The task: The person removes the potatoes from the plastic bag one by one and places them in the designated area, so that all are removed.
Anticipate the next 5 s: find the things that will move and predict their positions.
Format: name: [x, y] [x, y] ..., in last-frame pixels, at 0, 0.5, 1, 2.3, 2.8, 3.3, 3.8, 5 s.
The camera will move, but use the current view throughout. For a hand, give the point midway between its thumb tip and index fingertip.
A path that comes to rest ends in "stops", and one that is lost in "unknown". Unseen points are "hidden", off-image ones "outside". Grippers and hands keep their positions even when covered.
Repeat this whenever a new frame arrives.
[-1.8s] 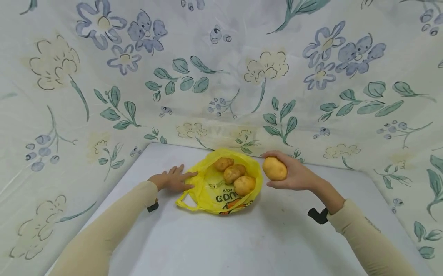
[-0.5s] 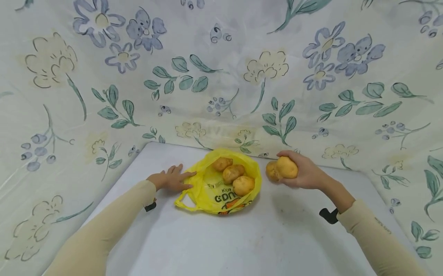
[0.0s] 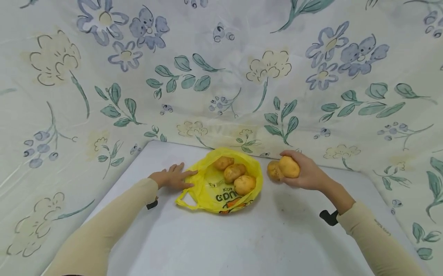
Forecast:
yellow potato: [289, 167] [297, 163] [307, 159] [317, 168] [314, 174] stops
right hand: [269, 167] [277, 162] [288, 157] [301, 166] [298, 173] [296, 176] [297, 178] [300, 176]

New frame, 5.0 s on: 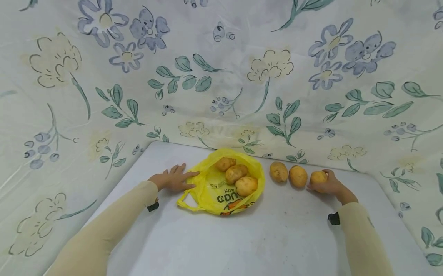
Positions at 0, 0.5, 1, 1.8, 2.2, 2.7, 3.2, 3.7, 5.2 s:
right hand: [304, 178] [304, 180] [305, 180] [304, 180] [304, 181] [304, 180] [305, 180] [305, 179] [332, 164]

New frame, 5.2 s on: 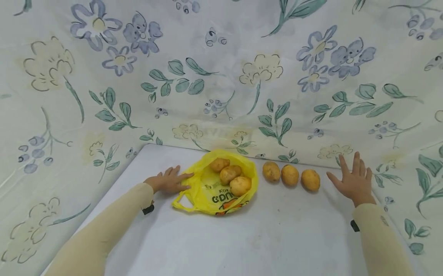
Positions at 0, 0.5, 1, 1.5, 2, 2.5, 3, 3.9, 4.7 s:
right hand: [321, 162] [315, 160] [309, 157] [302, 157] [291, 156] [277, 159] [273, 159] [266, 157] [247, 168]

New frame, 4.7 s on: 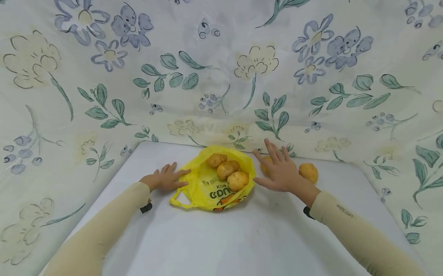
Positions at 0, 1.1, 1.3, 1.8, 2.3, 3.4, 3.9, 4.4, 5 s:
right hand: [244, 164] [226, 178] [224, 181] [220, 182] [219, 182] [216, 179] [215, 179] [216, 182] [217, 186]

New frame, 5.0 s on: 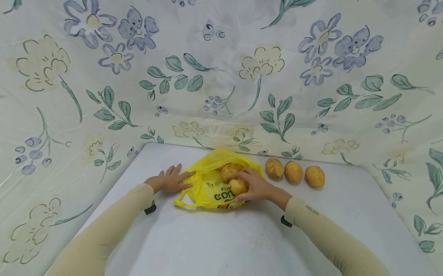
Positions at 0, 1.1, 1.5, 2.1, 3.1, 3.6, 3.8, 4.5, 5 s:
yellow potato: [239, 186] [238, 191] [237, 192] [235, 193] [233, 200] [231, 200] [231, 200] [230, 203] [228, 196]
right hand: [221, 188] [220, 192] [218, 194] [217, 195] [217, 201] [213, 200] [214, 200] [212, 201] [210, 195]

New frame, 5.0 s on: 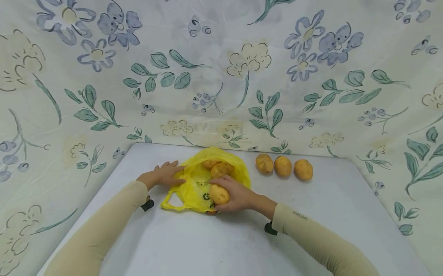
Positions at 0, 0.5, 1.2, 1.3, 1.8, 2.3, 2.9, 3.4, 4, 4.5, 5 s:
yellow potato: [219, 194] [221, 186] [244, 170] [246, 171] [249, 177] [257, 179] [262, 182] stops
right hand: [201, 194] [202, 186] [224, 170] [226, 171] [229, 177] [237, 178] [244, 180] stops

